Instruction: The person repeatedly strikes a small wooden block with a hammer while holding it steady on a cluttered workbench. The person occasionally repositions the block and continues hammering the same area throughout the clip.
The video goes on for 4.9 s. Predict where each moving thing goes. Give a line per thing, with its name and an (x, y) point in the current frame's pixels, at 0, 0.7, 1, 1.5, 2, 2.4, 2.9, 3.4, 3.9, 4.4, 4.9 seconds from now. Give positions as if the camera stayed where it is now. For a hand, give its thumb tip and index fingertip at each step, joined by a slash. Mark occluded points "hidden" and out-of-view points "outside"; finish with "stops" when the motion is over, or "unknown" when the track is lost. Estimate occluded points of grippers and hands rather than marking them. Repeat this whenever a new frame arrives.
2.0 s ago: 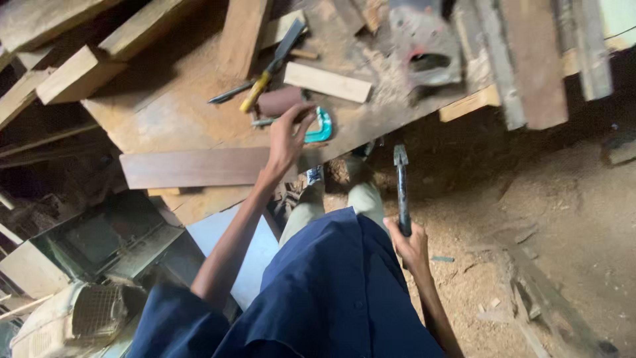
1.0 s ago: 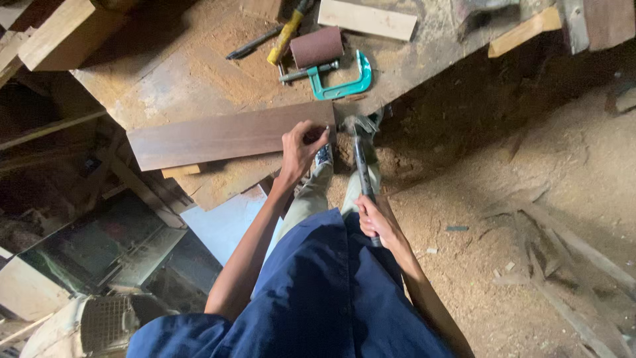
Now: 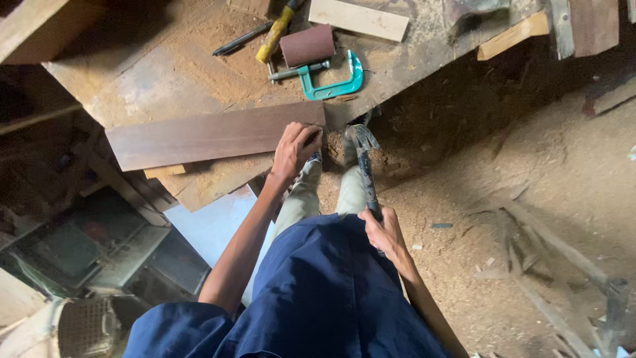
claw hammer with black handle: (365, 174) (358, 174) (359, 168) (359, 173) (360, 170) (372, 166) (370, 169) (369, 169) (369, 161) (366, 157) (382, 160)
left hand: (318, 139)/(318, 128) (323, 140)/(322, 131) (325, 138)/(323, 130) (313, 130)/(321, 107) (326, 135)/(317, 93) (327, 133)/(317, 92) (327, 134)/(317, 92) (328, 131)/(316, 90) stops
right hand: (361, 214)/(370, 225) (360, 213)/(364, 219) (358, 208)/(365, 220) (357, 213)/(362, 221) (358, 209)/(361, 214) (363, 207)/(367, 214) (362, 206)/(369, 217) (365, 207)/(375, 221) (367, 197)/(373, 206) (371, 194)/(382, 207) (377, 197)/(383, 209)

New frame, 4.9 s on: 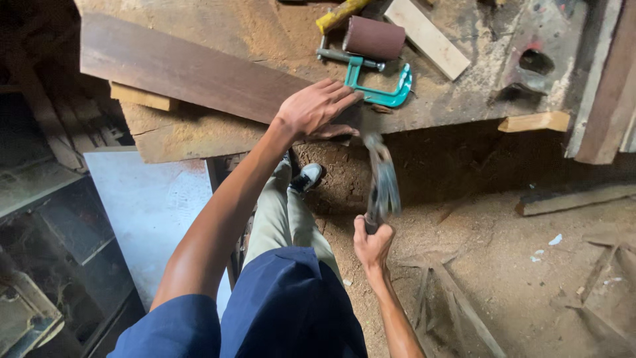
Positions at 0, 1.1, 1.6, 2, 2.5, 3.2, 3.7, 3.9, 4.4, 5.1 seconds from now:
claw hammer with black handle: (379, 184) (377, 183) (360, 173) (364, 174) (377, 179) (368, 170) (386, 182) (412, 228) (375, 178) (438, 200)
left hand: (352, 134)/(356, 92) (353, 135)/(357, 89) (347, 130)/(356, 88) (350, 128)/(358, 86) (350, 140)/(354, 85) (328, 146)/(348, 82) (330, 150)/(347, 79) (329, 145)/(345, 79) (333, 148)/(348, 81) (332, 150)/(347, 81)
right hand: (360, 219)/(361, 232) (358, 215)/(357, 228) (353, 213)/(357, 229) (353, 213)/(355, 228) (358, 213)/(357, 223) (353, 204)/(356, 218) (353, 209)/(352, 222) (364, 219)/(363, 232) (353, 204)/(354, 219) (381, 215)/(384, 230)

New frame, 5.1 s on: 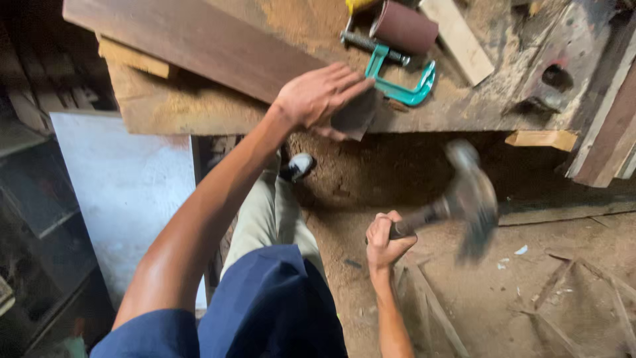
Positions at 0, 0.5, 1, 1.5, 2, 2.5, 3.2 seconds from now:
claw hammer with black handle: (442, 210) (437, 215) (370, 208) (385, 207) (415, 210) (415, 212) (396, 223)
left hand: (340, 144)/(368, 73) (336, 143)/(368, 71) (335, 140)/(364, 71) (407, 112)/(414, 91) (490, 65)/(500, 57) (475, 70)/(487, 58) (477, 60)/(484, 53)
right hand: (382, 217)/(382, 233) (380, 217)/(375, 231) (354, 242)/(353, 257) (368, 243)/(373, 261) (395, 241)/(392, 261) (396, 242)/(391, 255) (384, 255)/(376, 269)

